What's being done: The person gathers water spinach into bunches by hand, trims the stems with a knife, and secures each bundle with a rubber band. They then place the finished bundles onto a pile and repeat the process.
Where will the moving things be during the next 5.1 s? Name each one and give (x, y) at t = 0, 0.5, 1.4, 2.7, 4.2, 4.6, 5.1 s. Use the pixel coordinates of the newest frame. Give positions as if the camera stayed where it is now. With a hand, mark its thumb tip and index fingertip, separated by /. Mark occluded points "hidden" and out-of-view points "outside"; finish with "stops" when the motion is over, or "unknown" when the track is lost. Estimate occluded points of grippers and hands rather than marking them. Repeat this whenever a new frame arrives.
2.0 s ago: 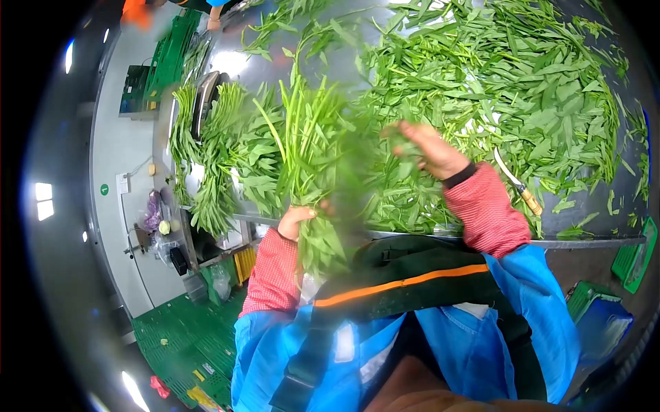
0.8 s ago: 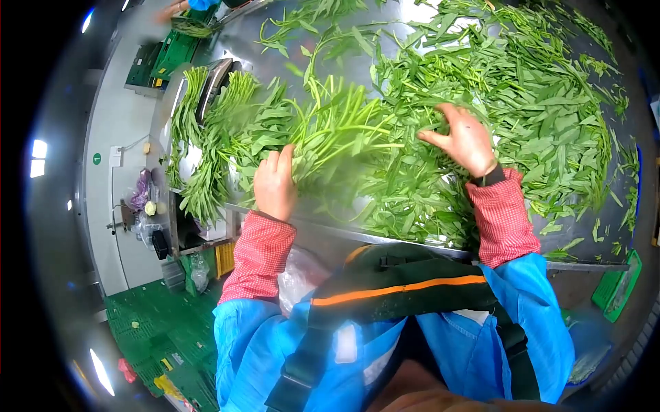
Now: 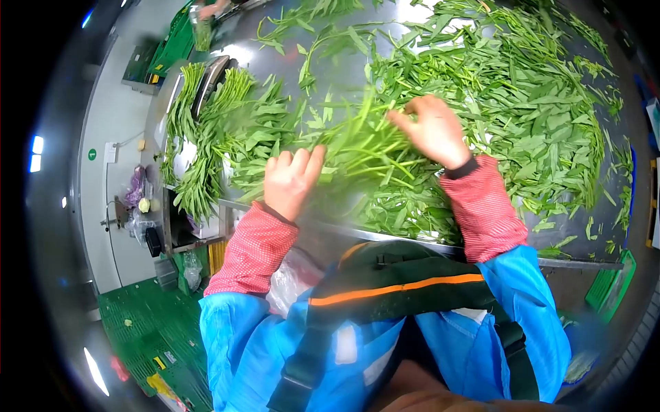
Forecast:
bunch of sorted water spinach: (345, 152) (346, 158) (352, 152) (343, 156) (321, 157) (333, 173) (336, 175)
left hand: (306, 165)/(318, 145) (300, 173)/(315, 154) (302, 170)/(317, 149) (299, 179)/(310, 155) (315, 188)/(317, 172) (321, 219)/(326, 193) (330, 219)/(336, 196)
right hand: (397, 115)/(416, 113) (426, 117)/(423, 113) (402, 138)/(397, 120) (446, 110)/(445, 110) (429, 143)/(428, 117) (405, 111)/(403, 98) (376, 152)/(376, 135)

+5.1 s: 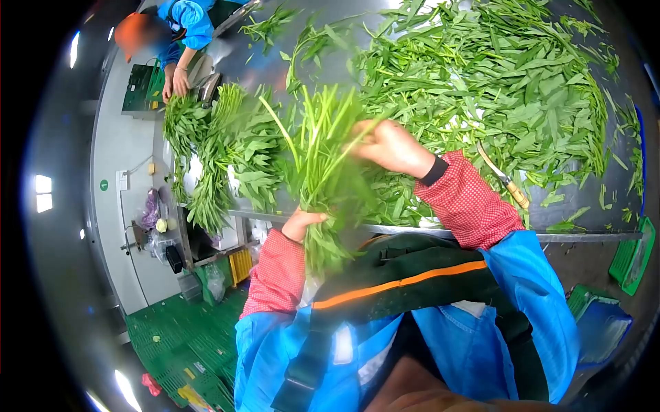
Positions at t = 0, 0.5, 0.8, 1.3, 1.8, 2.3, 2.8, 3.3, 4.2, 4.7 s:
bunch of sorted water spinach: (325, 173) (325, 185) (313, 188) (314, 188) (317, 189) (322, 180) (328, 177) (326, 176) (380, 153) (393, 154)
left hand: (323, 216)/(329, 193) (311, 234)/(328, 211) (307, 235)/(319, 222) (305, 229)/(318, 217) (310, 228)/(328, 219) (321, 213)/(332, 192) (329, 211)/(334, 191) (317, 207)/(322, 186) (362, 203)/(355, 162) (373, 206)/(365, 155)
right hand: (354, 144)/(353, 129) (380, 99)/(378, 102) (410, 78)/(412, 100) (391, 91)/(389, 100) (376, 103)/(373, 103) (356, 134)/(361, 119) (349, 150)/(352, 119) (393, 102)/(396, 99) (429, 97)/(374, 98) (422, 94)/(391, 100)

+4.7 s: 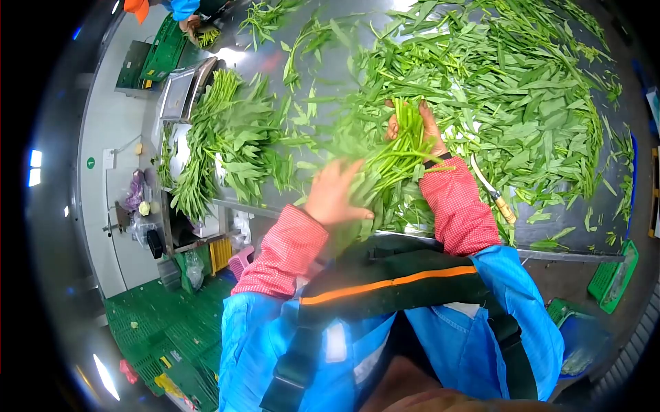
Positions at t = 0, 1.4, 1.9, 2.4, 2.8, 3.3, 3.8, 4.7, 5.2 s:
bunch of sorted water spinach: (387, 160) (419, 60) (280, 88) (241, 104) (202, 125) (176, 111) (173, 103) (183, 101) (183, 101)
left hand: (362, 210)/(358, 158) (334, 185)/(306, 132) (281, 126)/(271, 96) (227, 131)/(221, 111) (210, 121)/(210, 109) (171, 113)/(170, 108) (184, 99)/(167, 98) (118, 278)/(70, 268) unknown
right hand: (424, 102)/(390, 104) (408, 41)/(404, 4) (268, 70)/(280, 33) (256, 82)/(262, 81) (218, 101)/(218, 94) (270, 67)/(274, 70) (283, 113)/(286, 110) (335, 151)/(344, 149) unknown

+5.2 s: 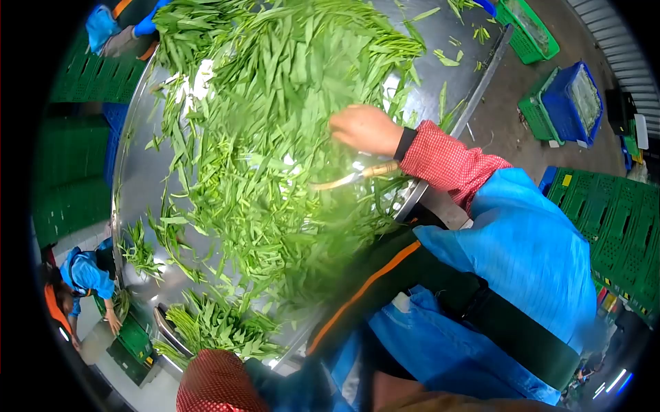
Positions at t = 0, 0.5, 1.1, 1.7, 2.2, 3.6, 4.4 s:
bunch of leafy water spinach: (315, 57) (305, 53) (305, 55) (294, 48) (293, 54) (252, 140) (258, 223)

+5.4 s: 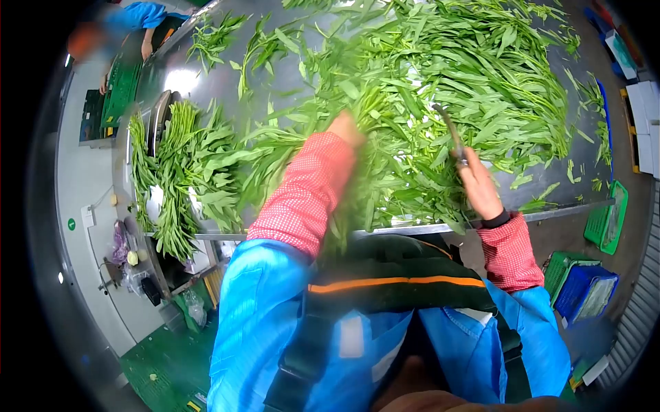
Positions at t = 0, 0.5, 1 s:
curved knife with wooden handle: (456, 144) (462, 160) (468, 175)
left hand: (361, 133)/(348, 121) (363, 139)/(346, 123) (360, 136)/(338, 111)
right hand: (459, 167)/(455, 156) (384, 129)/(387, 129) (472, 174)/(476, 163)

